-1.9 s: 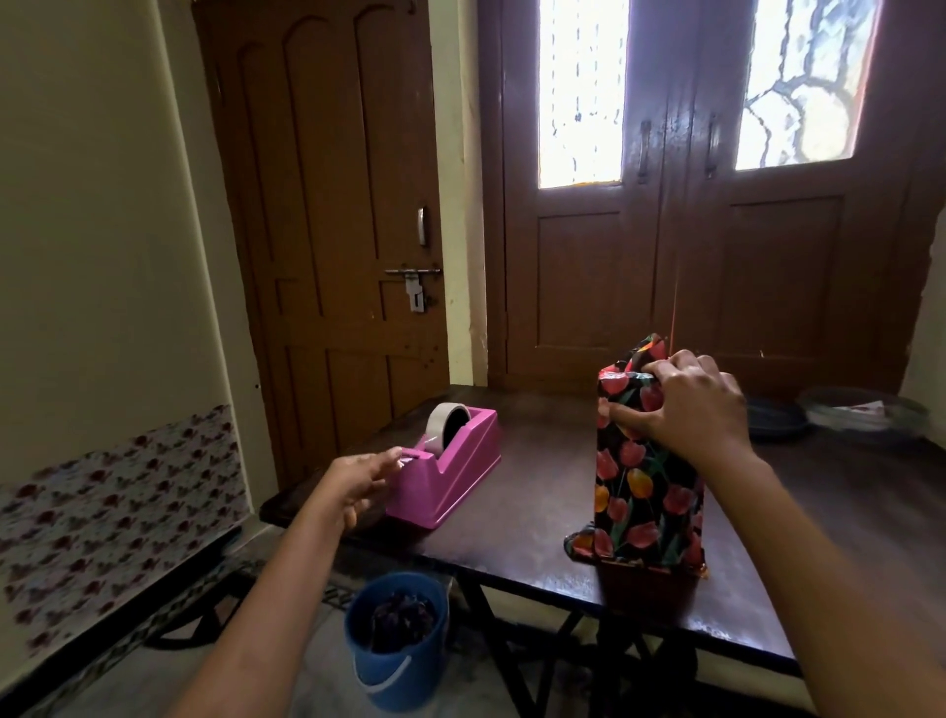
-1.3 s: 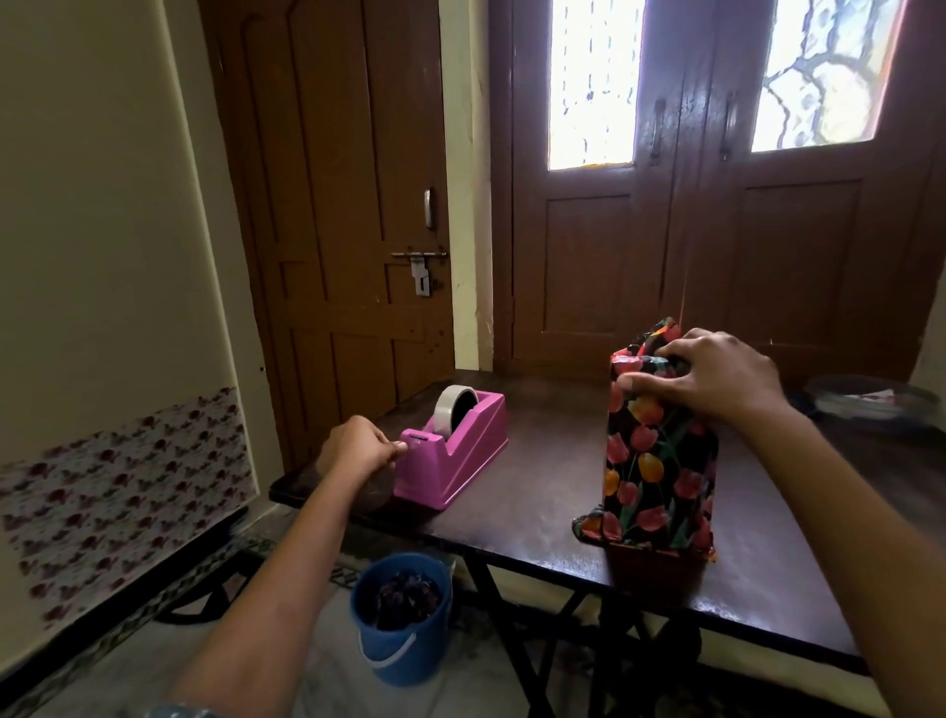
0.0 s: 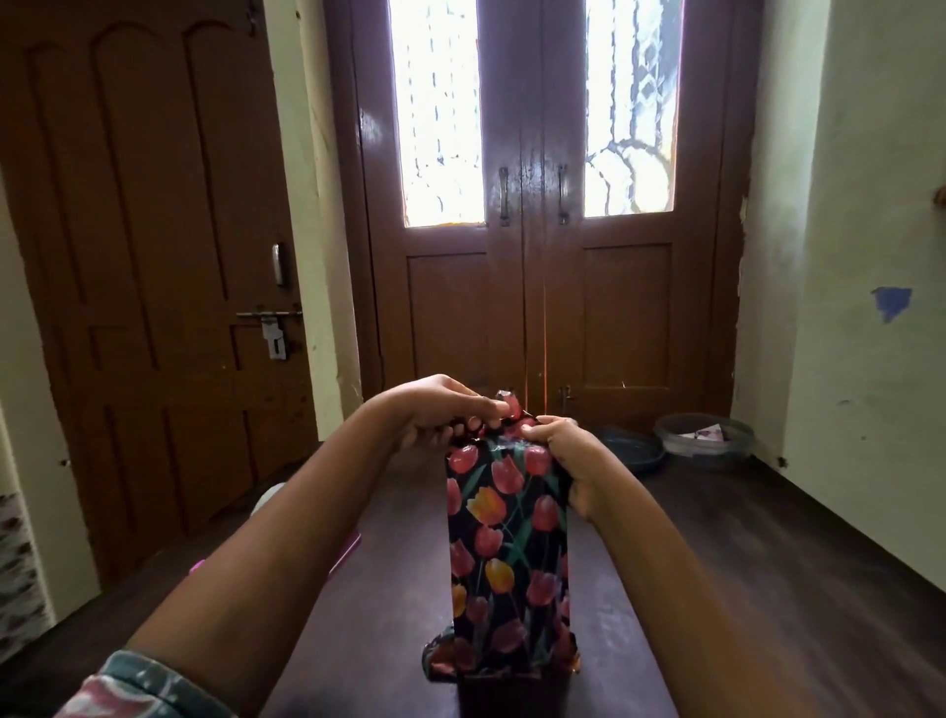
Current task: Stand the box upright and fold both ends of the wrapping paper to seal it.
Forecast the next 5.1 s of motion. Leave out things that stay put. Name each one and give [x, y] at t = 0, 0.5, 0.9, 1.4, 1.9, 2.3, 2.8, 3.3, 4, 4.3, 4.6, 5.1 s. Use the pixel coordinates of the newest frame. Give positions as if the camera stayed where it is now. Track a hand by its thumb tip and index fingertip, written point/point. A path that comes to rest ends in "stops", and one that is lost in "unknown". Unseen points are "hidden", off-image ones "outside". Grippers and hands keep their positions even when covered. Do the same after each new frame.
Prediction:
box wrapped in black tulip-print paper: [508, 551] [506, 554] [508, 555] [507, 556] [508, 558] [502, 562] [519, 574] [546, 555] [484, 545] stops
piece of clear tape: [506, 401] [515, 441] hidden hidden hidden hidden hidden hidden hidden hidden hidden hidden
left hand: [506, 405]/[490, 425] [513, 431]/[485, 436] [518, 426]/[460, 438] [472, 433]/[469, 456] [464, 443]/[458, 462] [465, 429]/[458, 459] [444, 455]/[453, 462] [474, 475]/[486, 455] [461, 422]/[488, 407] [460, 386]/[467, 394] [477, 371]/[496, 363] [473, 377]/[475, 380]
right hand: [517, 437]/[522, 430] [526, 396]/[525, 433] [525, 407]/[536, 432] [515, 407]/[524, 434] [513, 402]/[517, 443] [463, 473]/[525, 419] [467, 484]/[526, 405] [551, 475]/[532, 386] [498, 452]/[493, 421] [496, 456]/[487, 424] [502, 463]/[491, 445] [489, 402]/[498, 433]

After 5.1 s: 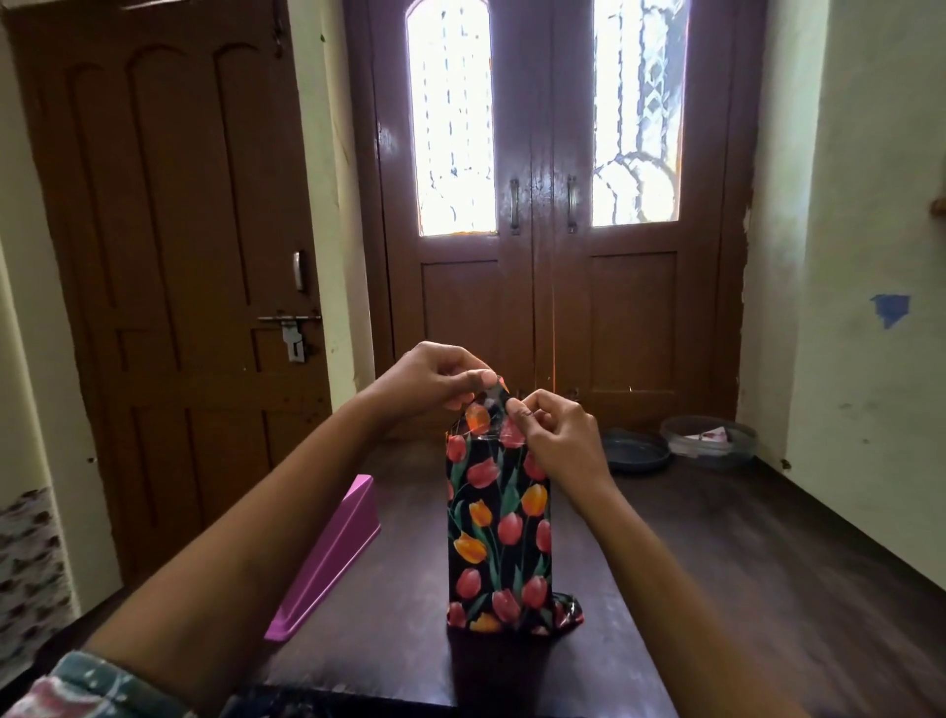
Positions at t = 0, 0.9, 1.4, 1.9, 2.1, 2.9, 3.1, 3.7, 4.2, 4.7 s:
left hand: [491, 375]/[493, 378] [489, 366]/[495, 360] [491, 379]/[488, 394] [498, 411]/[492, 416] [497, 422]/[489, 424] [489, 436]/[497, 453] [487, 437]/[495, 454] [279, 503]/[276, 517] [281, 507]/[279, 550] [248, 507]/[262, 528]
right hand: [506, 398]/[513, 426] [501, 388]/[499, 404] [500, 385]/[509, 384] [480, 470]/[534, 383] [482, 472]/[535, 385] [466, 462]/[486, 413] [465, 461]/[485, 413] [461, 462]/[481, 428] [465, 457]/[487, 416] [466, 459]/[488, 416]

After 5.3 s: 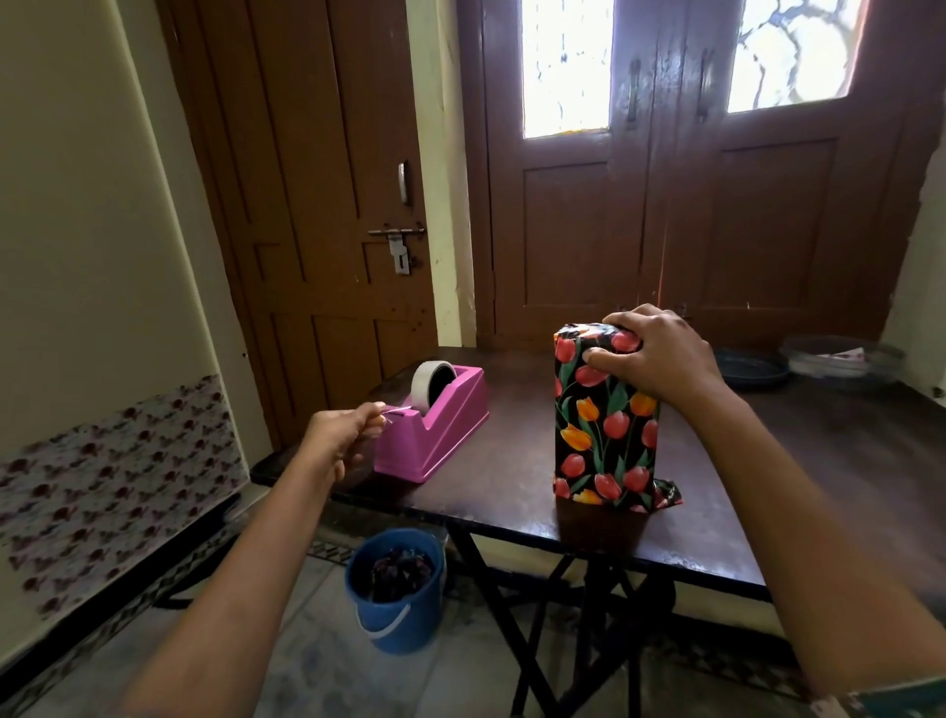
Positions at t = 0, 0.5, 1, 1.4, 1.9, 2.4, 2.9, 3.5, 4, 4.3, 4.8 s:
piece of clear tape: [395, 409] [392, 420] [412, 395] [429, 372] [453, 342] [624, 311] [621, 331] [617, 334] hidden hidden hidden
left hand: [384, 402]/[385, 416] [394, 422]/[389, 442] [386, 425]/[369, 419] [379, 416]/[371, 411] [455, 340]/[459, 357] [618, 309]/[598, 325] [615, 323]/[591, 318] [594, 327]/[555, 322] [598, 323]/[582, 358] [589, 298]/[602, 303] [566, 305]/[555, 342]
right hand: [584, 344]/[605, 309] [585, 344]/[605, 309] [588, 344]/[609, 308] [588, 344]/[609, 307] [591, 348]/[610, 313] [592, 353]/[598, 339] [587, 355]/[601, 328] [585, 358]/[631, 298] [586, 356]/[619, 304] [588, 353]/[611, 323] [590, 354]/[622, 324]

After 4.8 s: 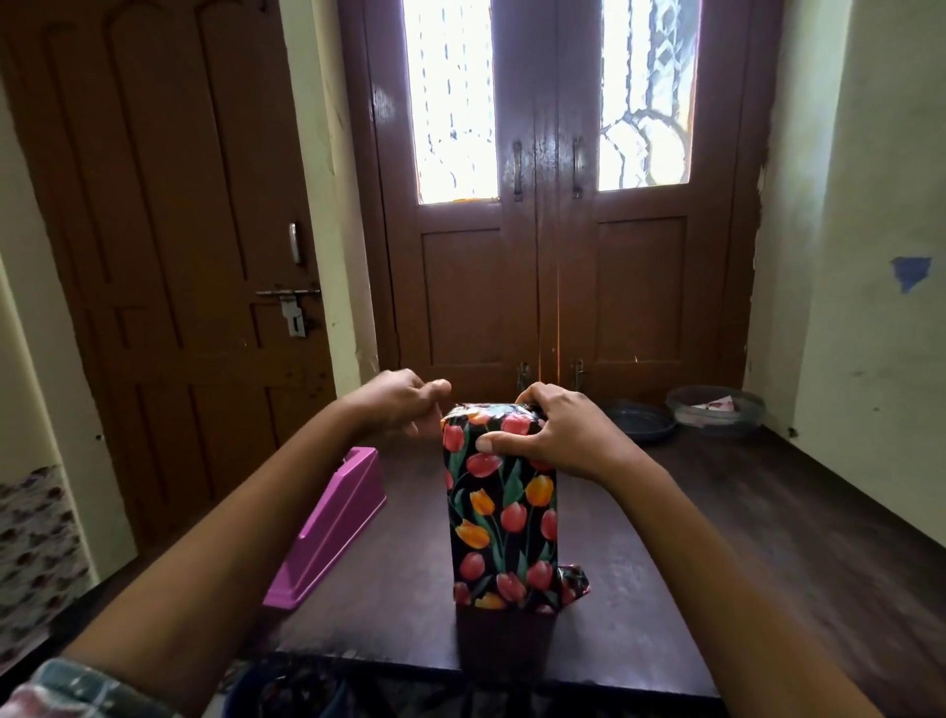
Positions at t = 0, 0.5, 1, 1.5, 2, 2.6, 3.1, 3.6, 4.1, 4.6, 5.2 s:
box wrapped in black tulip-print paper: [503, 508] [504, 506] [501, 448] [518, 524] [521, 502] [509, 485] [507, 488] [510, 478] [511, 478] [512, 479] [531, 475]
left hand: [454, 383]/[446, 422] [469, 395]/[467, 445] [459, 379]/[468, 419] [466, 524]/[479, 506] [508, 470]/[496, 464] [493, 491]/[488, 437] [488, 496]/[488, 449] [491, 491]/[494, 446] [490, 498]/[493, 450] [477, 382]/[477, 376] [490, 369]/[498, 369]
right hand: [478, 441]/[513, 401] [512, 405]/[546, 396] [512, 395]/[519, 377] [530, 520]/[536, 503] [538, 492]/[542, 464] [542, 459]/[540, 415] [518, 388]/[529, 389] [523, 350]/[521, 351] [490, 462]/[542, 400] [500, 464]/[515, 417] [525, 461]/[525, 423]

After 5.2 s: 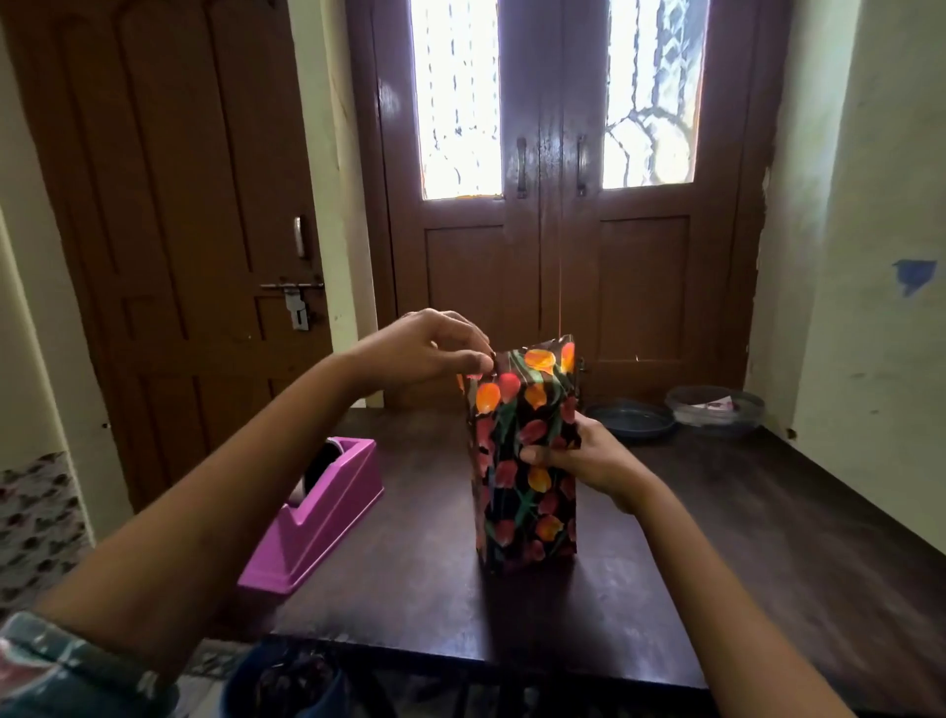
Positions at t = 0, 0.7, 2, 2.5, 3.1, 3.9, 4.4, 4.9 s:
left hand: [485, 363]/[494, 362] [524, 386]/[527, 372] [455, 249]/[466, 263] [472, 341]/[474, 345] [471, 395]/[469, 353] [517, 410]/[517, 358] [506, 401]/[528, 382] [513, 393]/[525, 382]
right hand: [519, 454]/[521, 417] [502, 475]/[509, 395] [525, 452]/[536, 413] [525, 456]/[531, 410] [541, 365]/[585, 309] [526, 356]/[539, 366] [543, 382]/[555, 379] [534, 427]/[542, 430]

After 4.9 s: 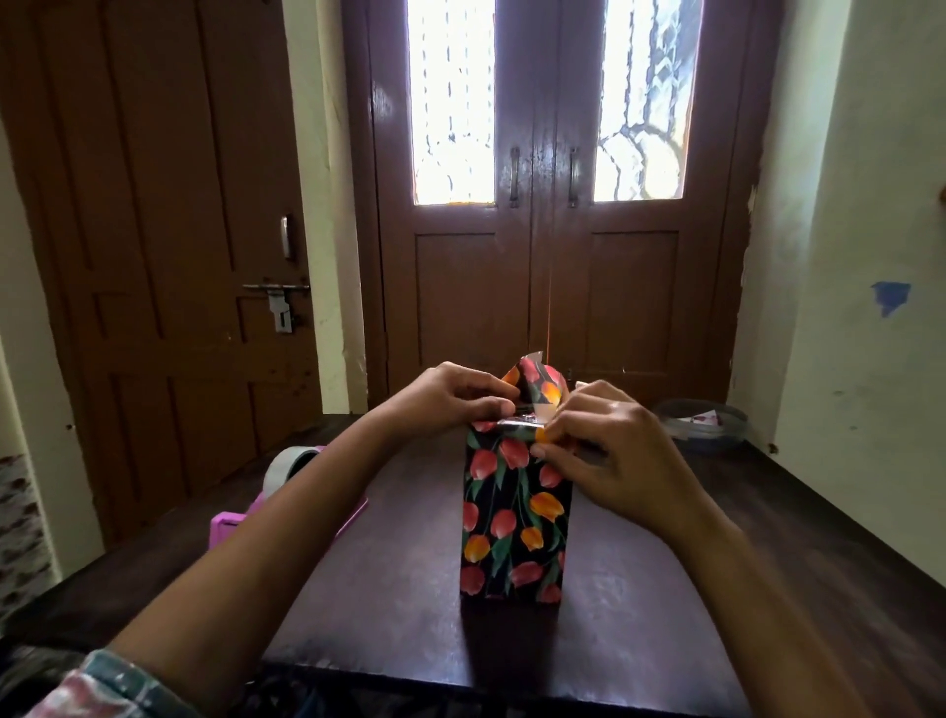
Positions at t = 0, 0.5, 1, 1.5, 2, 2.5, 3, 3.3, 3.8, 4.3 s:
piece of clear tape: hidden hidden hidden hidden hidden hidden [231, 516] [220, 535] [223, 533] [522, 404]
left hand: [507, 406]/[518, 395] [509, 414]/[523, 394] [510, 425]/[519, 396] [450, 400]/[449, 387] [260, 486]/[223, 524] [240, 472]/[254, 519] [224, 512]/[227, 524] [224, 535]/[219, 548] [223, 537]/[220, 549] [528, 397]/[518, 404]
right hand: [531, 443]/[538, 446] [507, 390]/[518, 324] [512, 445]/[514, 392] [508, 443]/[513, 396] [495, 448]/[502, 397] [496, 445]/[506, 396] [497, 447]/[508, 400] [496, 447]/[505, 401] [498, 447]/[507, 401] [507, 446]/[527, 392]

